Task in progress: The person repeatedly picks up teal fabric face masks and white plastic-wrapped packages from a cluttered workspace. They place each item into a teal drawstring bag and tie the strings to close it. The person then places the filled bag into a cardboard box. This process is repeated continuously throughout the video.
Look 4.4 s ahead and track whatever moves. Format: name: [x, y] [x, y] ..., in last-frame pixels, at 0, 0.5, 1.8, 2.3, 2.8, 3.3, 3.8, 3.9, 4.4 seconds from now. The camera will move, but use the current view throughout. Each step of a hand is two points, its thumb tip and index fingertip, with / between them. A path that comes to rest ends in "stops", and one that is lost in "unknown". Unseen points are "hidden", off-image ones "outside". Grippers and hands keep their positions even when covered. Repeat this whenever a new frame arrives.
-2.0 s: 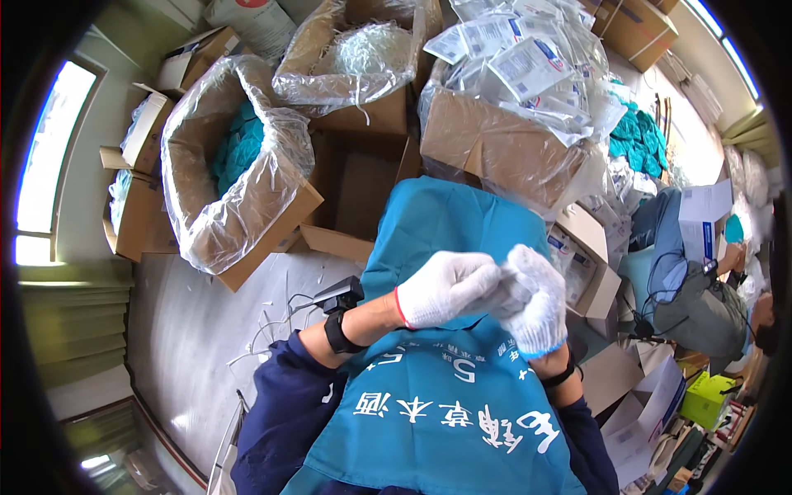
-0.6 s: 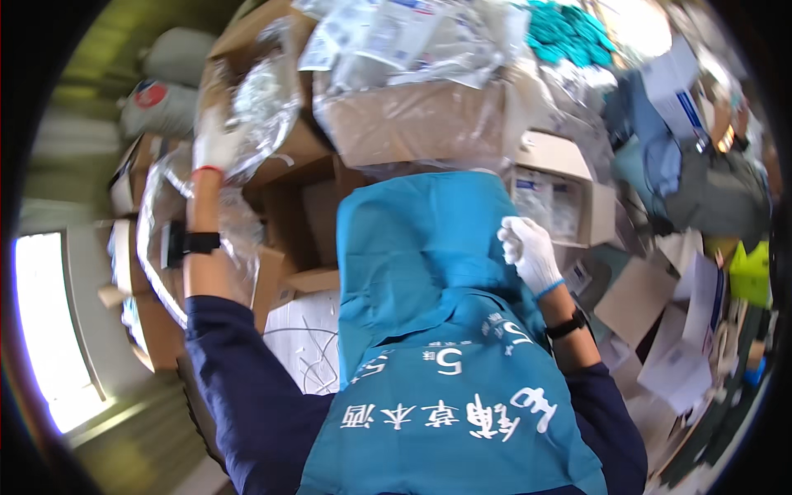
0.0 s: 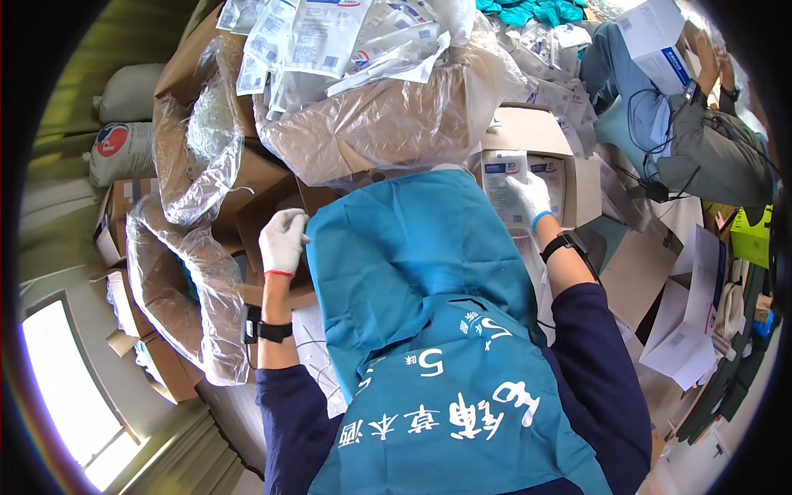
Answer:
white printed plastic mask wrapper: [504, 183] [481, 201] [394, 294] [392, 348] [414, 304] [348, 311] [356, 286] [359, 284] [401, 278]
teal face mask: hidden hidden hidden hidden hidden [325, 265] [331, 246] [331, 249] [262, 277]
left hand: [300, 216]/[301, 212] [423, 221]/[419, 195] [381, 340]/[386, 343] [383, 299]/[375, 298] [390, 320]/[391, 320] [289, 311]/[292, 298] [284, 298]/[292, 284] [290, 294]/[286, 277] [240, 287]/[236, 275]
right hand: [511, 181]/[516, 177] [514, 194]/[501, 178] [397, 241]/[403, 242] [385, 293]/[386, 289] [370, 250]/[379, 245] [404, 299]/[375, 253] [401, 293]/[385, 264] [409, 287]/[389, 257] [440, 282]/[431, 249]

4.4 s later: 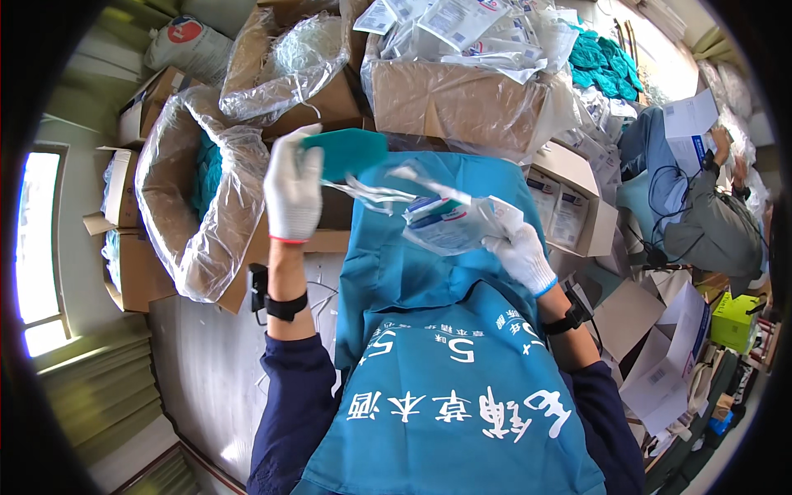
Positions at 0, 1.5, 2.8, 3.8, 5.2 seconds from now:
white printed plastic mask wrapper: [450, 225] [466, 23] hidden hidden hidden
teal face mask: [346, 151] [407, 217] [412, 193] [415, 194] [354, 221]
white elastic mask straps: [371, 194] [371, 189] [375, 182] hidden [413, 282]
left hand: [318, 151]/[320, 138] [387, 211]/[387, 208] [375, 193]/[383, 185] [347, 162]/[378, 166] [364, 219]/[377, 261]
right hand: [485, 240]/[485, 209] [457, 65]/[465, 64] [458, 85]/[445, 68] [431, 218]/[426, 190] [480, 73]/[484, 81]

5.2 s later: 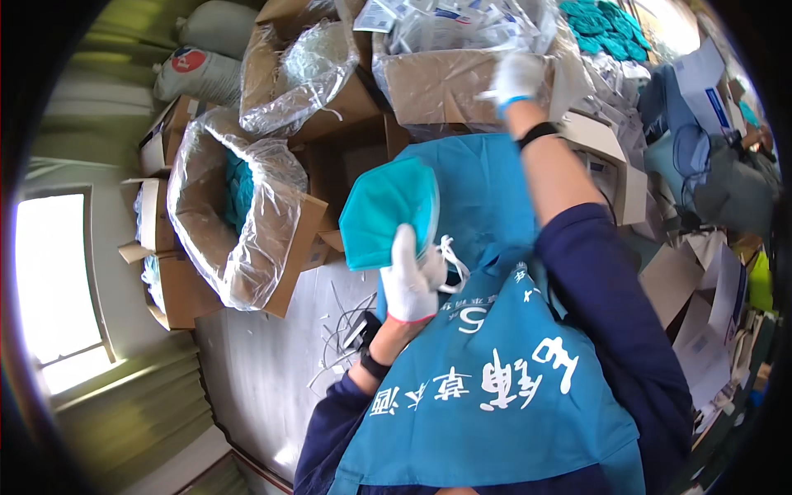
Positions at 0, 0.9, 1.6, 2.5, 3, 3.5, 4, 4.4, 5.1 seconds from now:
teal face mask: [389, 213] [401, 154] [428, 165] [376, 199] [317, 198] [214, 199] hidden hidden hidden
white elastic mask straps: [452, 265] [445, 205] [474, 131] [548, 164] [546, 155] [544, 153] [528, 166] [538, 170] [548, 178]
left hand: [398, 209]/[415, 249] [367, 159]/[371, 151] [441, 169]/[441, 169] [363, 197]/[365, 196] [308, 207]/[308, 201] [227, 203]/[237, 190] [389, 173]/[387, 152] [518, 189]/[524, 150] [539, 214]/[529, 235]
right hand: [488, 54]/[493, 62] [430, 178]/[426, 180] [446, 129]/[446, 137] [550, 158]/[542, 156] [545, 157]/[539, 164] [543, 155]/[538, 161] [551, 125]/[537, 132] [558, 118]/[543, 124] [548, 143]/[536, 152]

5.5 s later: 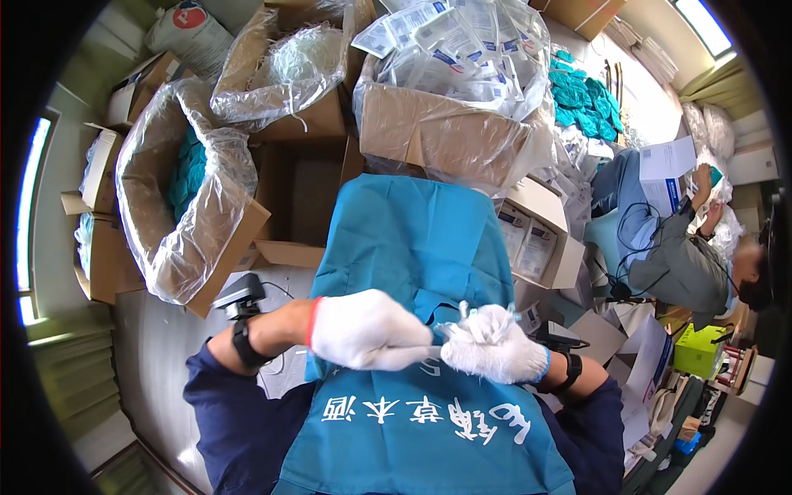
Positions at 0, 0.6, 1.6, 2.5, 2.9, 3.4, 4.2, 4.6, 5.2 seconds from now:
white elastic mask straps: [473, 322] [547, 261] [487, 250] [511, 256] [452, 216] [365, 184] hidden hidden hidden
left hand: [419, 359]/[397, 349] [260, 183]/[258, 211] [462, 289]/[454, 297] [304, 188]/[307, 186] [436, 232]/[422, 205] [370, 195]/[376, 198] [335, 134]/[328, 156] [365, 204]/[364, 189] [365, 198]/[364, 190]
right hand: [438, 359]/[442, 357] [558, 248]/[541, 249] [478, 229]/[473, 242] [509, 257]/[506, 271] [450, 211]/[441, 209] [447, 240]/[416, 244] [511, 249]/[503, 254] [517, 241]/[539, 249] [522, 242]/[539, 248]

